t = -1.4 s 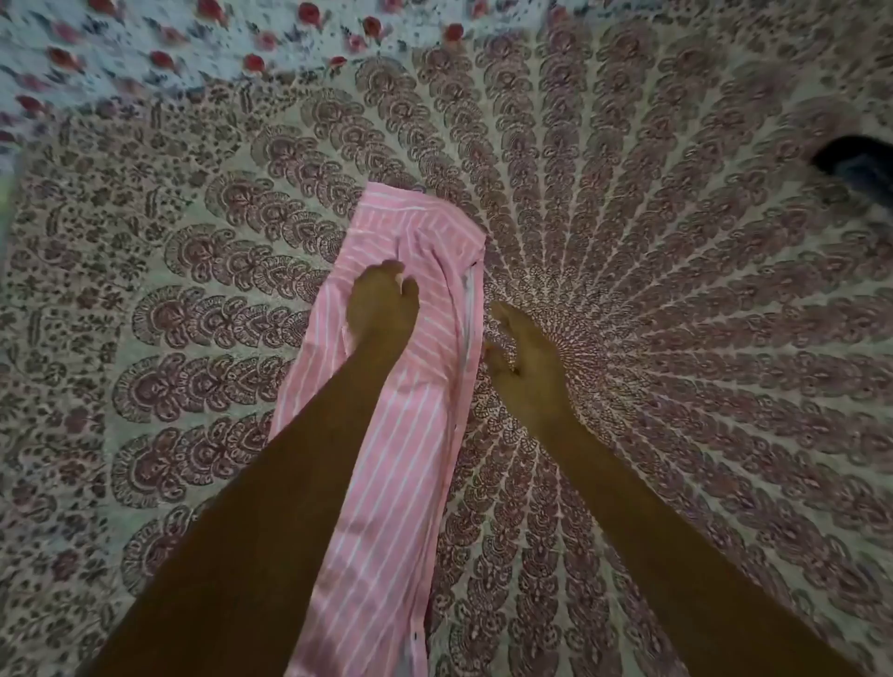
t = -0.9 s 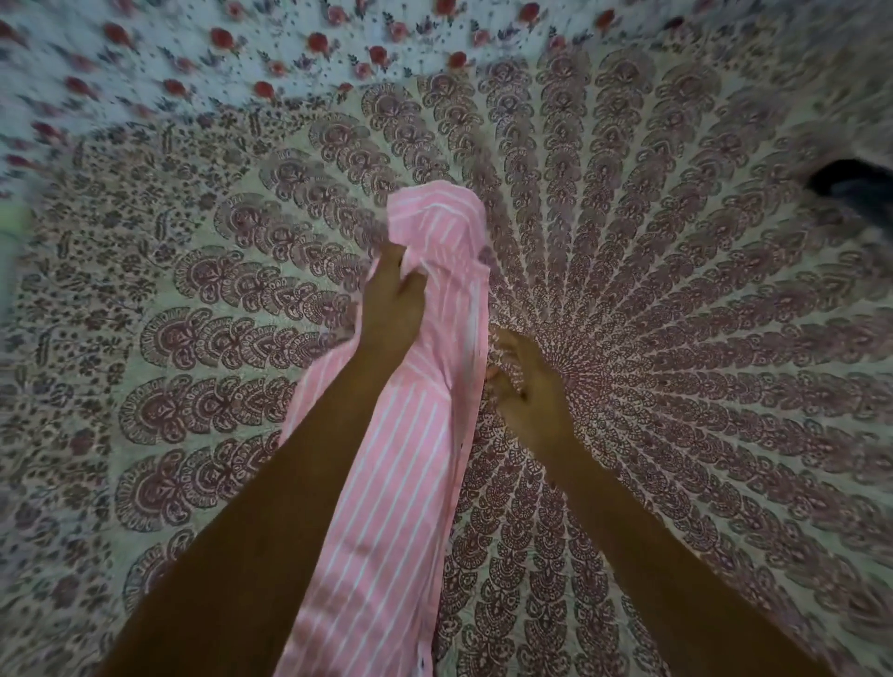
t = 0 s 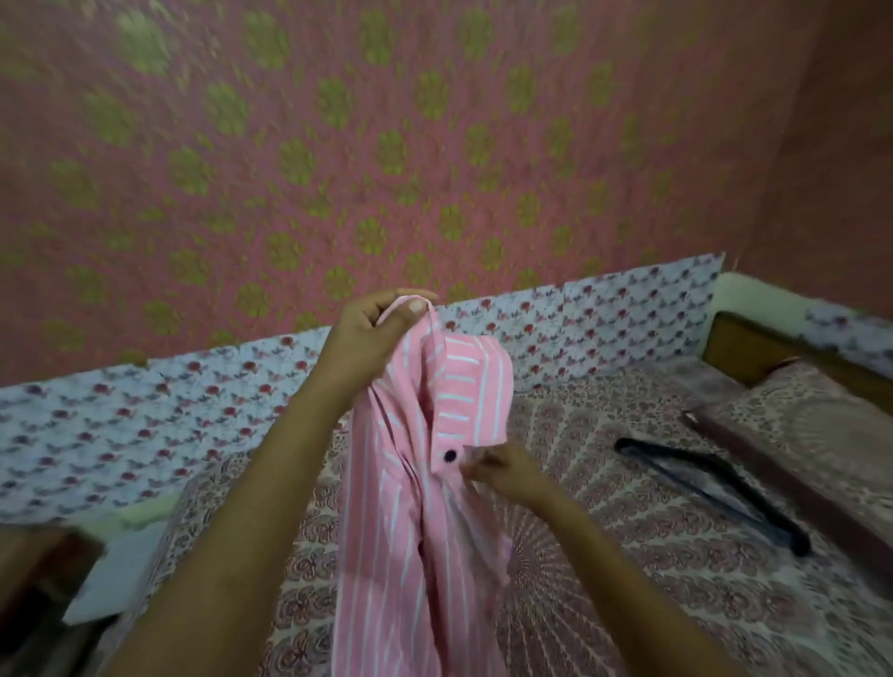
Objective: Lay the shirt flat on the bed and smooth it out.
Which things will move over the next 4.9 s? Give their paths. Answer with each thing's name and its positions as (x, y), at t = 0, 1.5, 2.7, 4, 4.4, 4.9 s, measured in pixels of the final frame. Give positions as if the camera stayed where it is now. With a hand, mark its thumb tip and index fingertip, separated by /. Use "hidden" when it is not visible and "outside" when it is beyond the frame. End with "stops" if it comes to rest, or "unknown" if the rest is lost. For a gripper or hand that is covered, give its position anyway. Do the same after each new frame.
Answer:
pink striped shirt: (419, 510) outside (596, 603) (571, 616) (551, 608) (516, 616)
left hand: (421, 302)/(437, 300) outside/(537, 82) (451, 315)/(444, 328) (433, 574)/(435, 567) (390, 606)/(380, 604) (344, 667)/(324, 660)
right hand: (470, 469)/(466, 472) (702, 537)/(805, 382) (736, 377)/(768, 400) (512, 582)/(517, 565) (494, 649)/(514, 619) outside/(397, 668)

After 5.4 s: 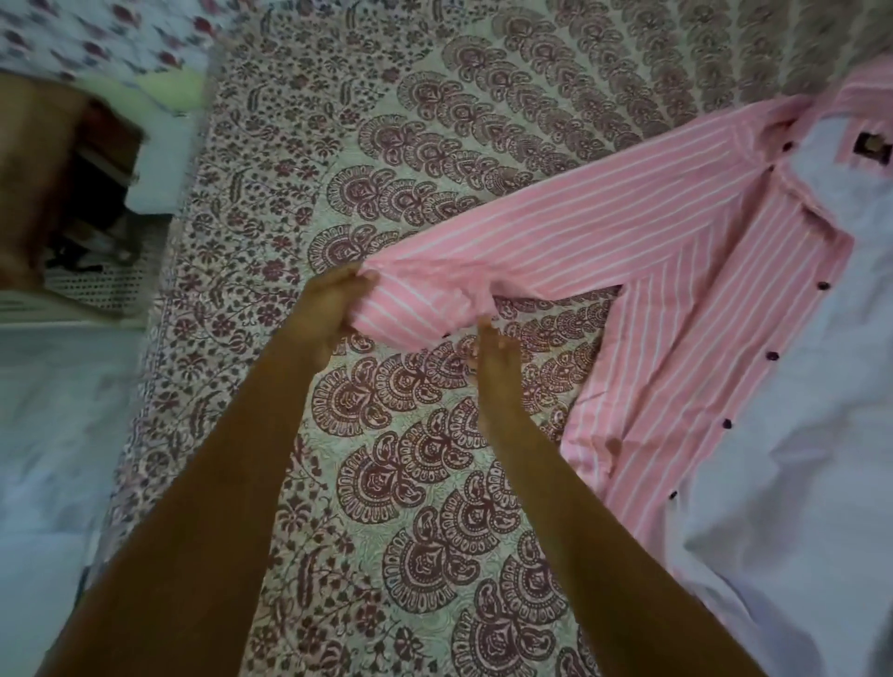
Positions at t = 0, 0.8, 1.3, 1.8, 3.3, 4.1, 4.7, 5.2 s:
pink striped shirt: (754, 363) (760, 369) (825, 378) (835, 391) (808, 409) (850, 409) outside (847, 409)
left hand: (376, 279)/(383, 274) (328, 351)/(328, 323) (518, 433)/(527, 425) (578, 474)/(575, 463) (587, 526)/(605, 529) (831, 598)/(799, 563) outside (811, 515)/(797, 502)
right hand: (477, 322)/(467, 337) (411, 365)/(414, 383) (629, 476)/(688, 468) (719, 514)/(721, 508) (751, 623)/(767, 596) outside outside outside

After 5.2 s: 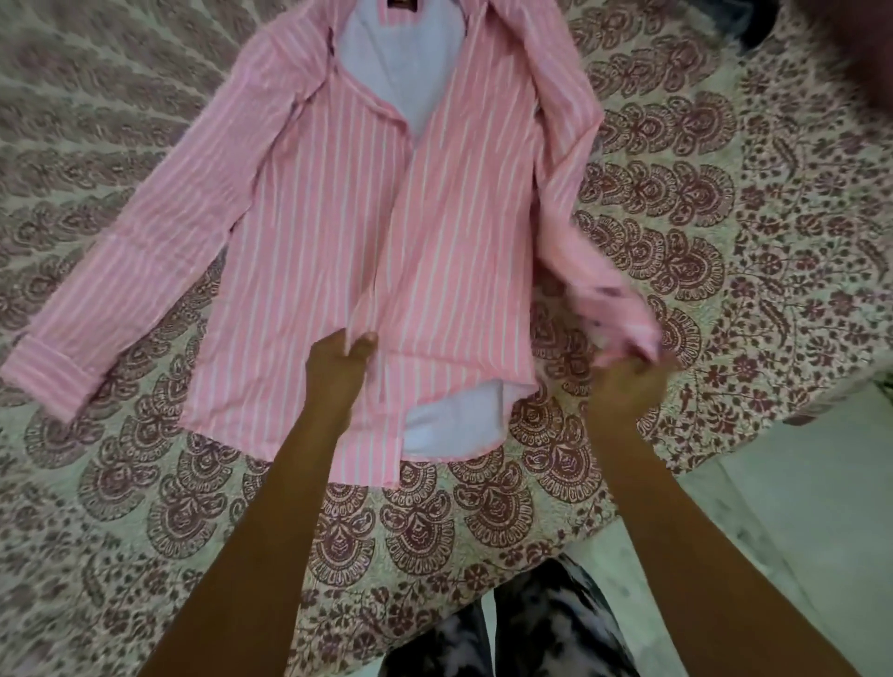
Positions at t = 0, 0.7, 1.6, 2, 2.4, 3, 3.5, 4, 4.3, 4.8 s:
pink striped shirt: (384, 237) (397, 239) (406, 246) (400, 245) (404, 244) (405, 246) (420, 185) (405, 128) (399, 167) (399, 184)
left hand: (370, 329)/(373, 323) (371, 340)/(378, 350) (367, 440)/(359, 425) (344, 428)/(351, 425) (358, 432)/(374, 426) (350, 226)/(360, 222) (343, 27)/(315, 13) outside (355, 79)/(369, 80) (385, 127)/(386, 132)
right hand: (614, 344)/(619, 344) (546, 377)/(554, 356) (597, 452)/(612, 437) (601, 431)/(607, 424) (615, 457)/(625, 452) (486, 225)/(484, 211) (451, 20)/(468, 5) outside (408, 81)/(405, 66) (402, 105)/(405, 113)

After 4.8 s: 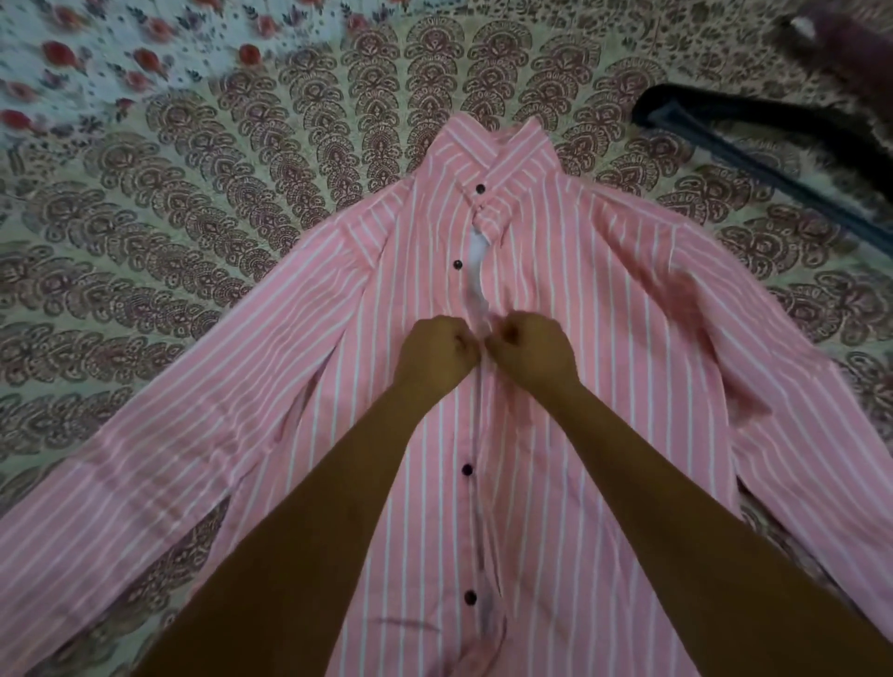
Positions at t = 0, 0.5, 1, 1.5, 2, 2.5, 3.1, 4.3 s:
pink striped shirt: (481, 440) (477, 506) (464, 519) (466, 604) (477, 573) (493, 569) (642, 565) (525, 514)
left hand: (467, 351)/(467, 353) (407, 543)/(429, 544) outside outside outside outside outside (870, 676)/(839, 623)
right hand: (494, 330)/(497, 341) (497, 566)/(503, 568) outside outside outside outside outside outside

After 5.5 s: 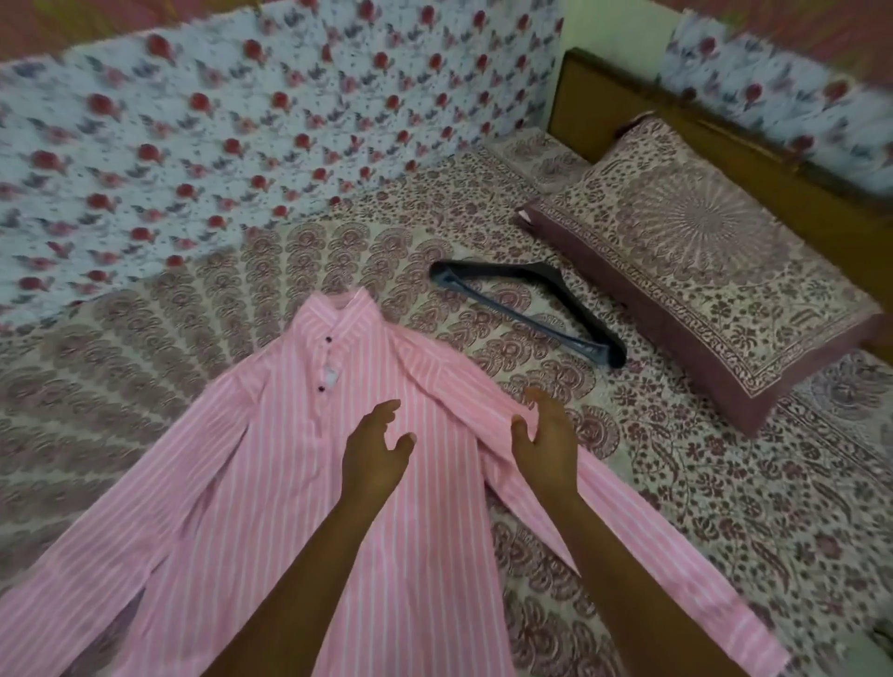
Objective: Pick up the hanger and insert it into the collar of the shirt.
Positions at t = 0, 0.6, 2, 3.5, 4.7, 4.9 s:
pink striped shirt: (342, 523) (342, 523) (342, 523) (330, 453) (367, 437) (368, 435)
black clothes hanger: (537, 296) (527, 289) (279, 360) (238, 365) (348, 313) (354, 296)
left hand: (411, 433)/(398, 401) (476, 355)/(472, 334) (233, 360)/(222, 339) (188, 374)/(184, 360) (322, 324)/(321, 305) (291, 320)/(276, 308)
right hand: (519, 417)/(527, 390) (587, 332)/(605, 321) (387, 384)/(387, 367) (407, 349)/(405, 315) (389, 323)/(400, 317) (404, 315)/(406, 316)

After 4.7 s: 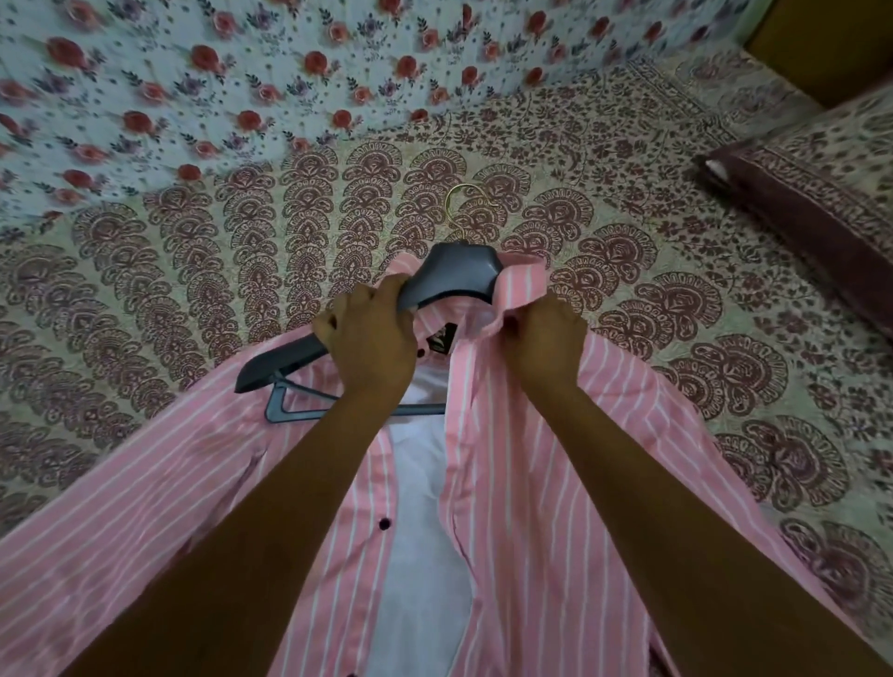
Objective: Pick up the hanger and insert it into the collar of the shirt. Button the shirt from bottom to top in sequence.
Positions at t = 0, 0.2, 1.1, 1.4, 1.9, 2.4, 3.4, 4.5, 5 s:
pink striped shirt: (453, 523) (456, 518) (419, 515) (402, 506) (445, 504) (444, 536) outside outside outside
black clothes hanger: (440, 290) (458, 266) (451, 281) (447, 291) (456, 272) (456, 272) hidden hidden hidden
left hand: (399, 305)/(400, 272) (351, 294)/(328, 267) (251, 309)/(264, 320) (242, 276)/(256, 283) (436, 414)/(445, 398) (411, 512)/(378, 525) outside outside outside
right hand: (505, 319)/(522, 309) (534, 309)/(534, 310) (544, 313)/(551, 313) (531, 334)/(539, 340) (482, 303)/(517, 272) (442, 563)/(478, 549) outside outside outside

